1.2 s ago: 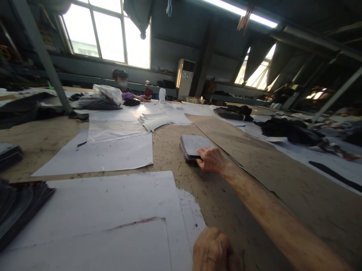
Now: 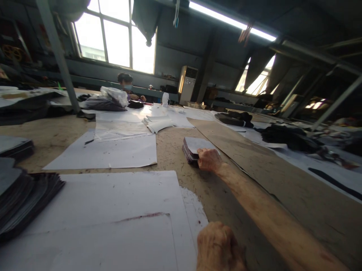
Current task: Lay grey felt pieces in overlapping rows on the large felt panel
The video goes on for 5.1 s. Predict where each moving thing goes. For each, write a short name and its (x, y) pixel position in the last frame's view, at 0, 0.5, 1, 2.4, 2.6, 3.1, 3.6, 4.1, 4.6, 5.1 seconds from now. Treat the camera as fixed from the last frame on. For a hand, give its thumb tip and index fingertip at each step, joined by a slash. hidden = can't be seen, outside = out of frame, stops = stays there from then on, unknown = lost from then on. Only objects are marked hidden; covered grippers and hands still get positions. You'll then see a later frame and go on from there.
stack of grey felt pieces with maroon backing: (200, 146) (229, 134) outside outside outside (273, 269) outside (277, 265) outside outside
left hand: (227, 248)/(232, 248) (236, 230)/(236, 238) (235, 224)/(236, 239) (260, 266)/(260, 240) (255, 254)/(260, 243) (248, 250)/(253, 240) (252, 270)/(251, 225) outside/(254, 227) outside/(263, 241) outside/(259, 233)
right hand: (197, 158)/(200, 153) (245, 138)/(245, 137) unknown

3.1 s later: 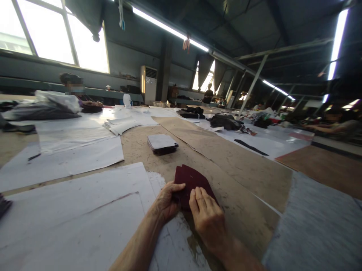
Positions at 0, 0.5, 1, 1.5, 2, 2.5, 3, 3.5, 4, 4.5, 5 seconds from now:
stack of grey felt pieces with maroon backing: (194, 188) (200, 188) (197, 187) (197, 193) (197, 193) (191, 186) (185, 180) (184, 177) (180, 176) (180, 177) (202, 181)
left hand: (184, 186)/(188, 181) (185, 194)/(187, 174) (185, 195)/(189, 174) (186, 198)/(191, 179) (186, 198)/(191, 176) (185, 191)/(187, 172) (183, 188)/(182, 170) (178, 183)/(178, 170) (175, 182)/(176, 169) (177, 183)/(178, 169) (176, 176)/(175, 170)
right hand: (196, 203)/(192, 192) (220, 162)/(221, 159) (205, 174)/(201, 173) (200, 174)/(200, 175) (201, 177)/(200, 176) (205, 180)/(200, 170) (193, 193)/(194, 177) (187, 216)/(177, 196) (198, 204)/(191, 194) (194, 197)/(184, 181) (214, 178)/(212, 172)

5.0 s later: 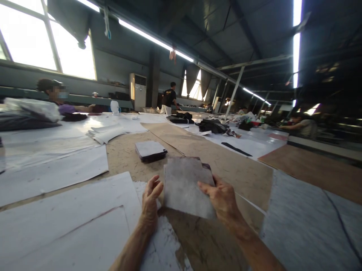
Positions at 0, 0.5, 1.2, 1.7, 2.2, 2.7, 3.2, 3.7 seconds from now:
stack of grey felt pieces with maroon backing: (188, 187) (309, 186) (210, 228) (170, 261) outside outside stops
left hand: (162, 183)/(162, 177) (173, 185)/(176, 188) (176, 189)/(176, 192) (140, 237)/(153, 236) outside/(115, 262) (108, 263)/(119, 243) (98, 260)/(104, 251) (102, 270)/(102, 261)
right hand: (199, 183)/(198, 177) (265, 186)/(248, 193) (222, 208)/(220, 207) (195, 254)/(191, 226) (158, 257)/(156, 239) (158, 242)/(158, 233) (158, 239)/(163, 232) (158, 239)/(164, 235)

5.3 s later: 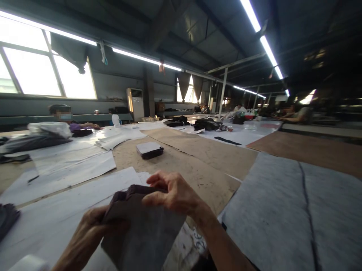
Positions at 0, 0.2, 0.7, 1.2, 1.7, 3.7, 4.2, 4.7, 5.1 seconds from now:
stack of grey felt pieces with maroon backing: (144, 226) (134, 205) (138, 193) (134, 211) (139, 207) hidden (139, 219) (138, 226) (143, 225)
left hand: (125, 220)/(122, 219) (123, 206)/(122, 203) (119, 203)/(121, 195) (119, 215)/(118, 204) (123, 205)/(124, 201) unknown
right hand: (148, 199)/(147, 184) (170, 185)/(159, 180) (147, 195)/(151, 187) (150, 198)/(150, 187) (154, 186)/(155, 187) unknown

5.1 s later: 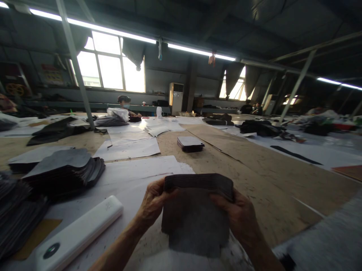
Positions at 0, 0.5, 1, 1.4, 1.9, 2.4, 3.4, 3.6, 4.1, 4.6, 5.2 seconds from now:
stack of grey felt pieces with maroon backing: (197, 214) (196, 212) (193, 215) (193, 217) (192, 219) (197, 223) (199, 227) (198, 221) (198, 223) (198, 225) (191, 214)
left hand: (178, 190)/(180, 184) (183, 196)/(181, 194) (184, 197)/(182, 197) (184, 199)/(182, 197) (176, 186)/(180, 183) (182, 195)/(184, 191) (183, 205)/(186, 198) (185, 199)/(186, 198) (182, 194)/(185, 190) (185, 204)/(187, 200) (180, 190)/(182, 194)
right hand: (210, 194)/(210, 189) (223, 187)/(211, 183) (221, 185)/(211, 183) (220, 184)/(214, 181) (210, 200)/(212, 196) (213, 203)/(214, 199) (215, 210)/(217, 206) (214, 203)/(211, 201) (215, 206)/(213, 201) (215, 207)/(213, 199) (206, 195)/(202, 190)

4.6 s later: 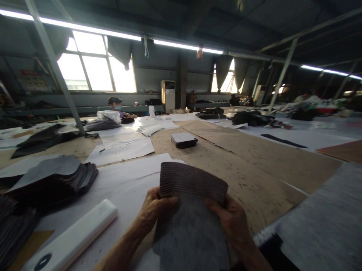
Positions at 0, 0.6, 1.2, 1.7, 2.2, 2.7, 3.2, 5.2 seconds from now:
stack of grey felt pieces with maroon backing: (191, 217) (184, 208) (175, 212) (181, 214) (181, 212) (180, 214) (175, 214) (228, 246)
left hand: (178, 199)/(179, 194) (172, 185)/(174, 189) (161, 189)/(153, 178) (173, 199)/(172, 202) (173, 199)/(171, 202) (172, 200)/(172, 196) (163, 190)/(151, 170) unknown
right hand: (206, 199)/(205, 191) (197, 188)/(195, 184) (186, 189)/(194, 182) (185, 191)/(185, 176) (181, 188)/(181, 180) (181, 183)/(182, 184) (183, 189)/(184, 181) (249, 268)/(233, 243)

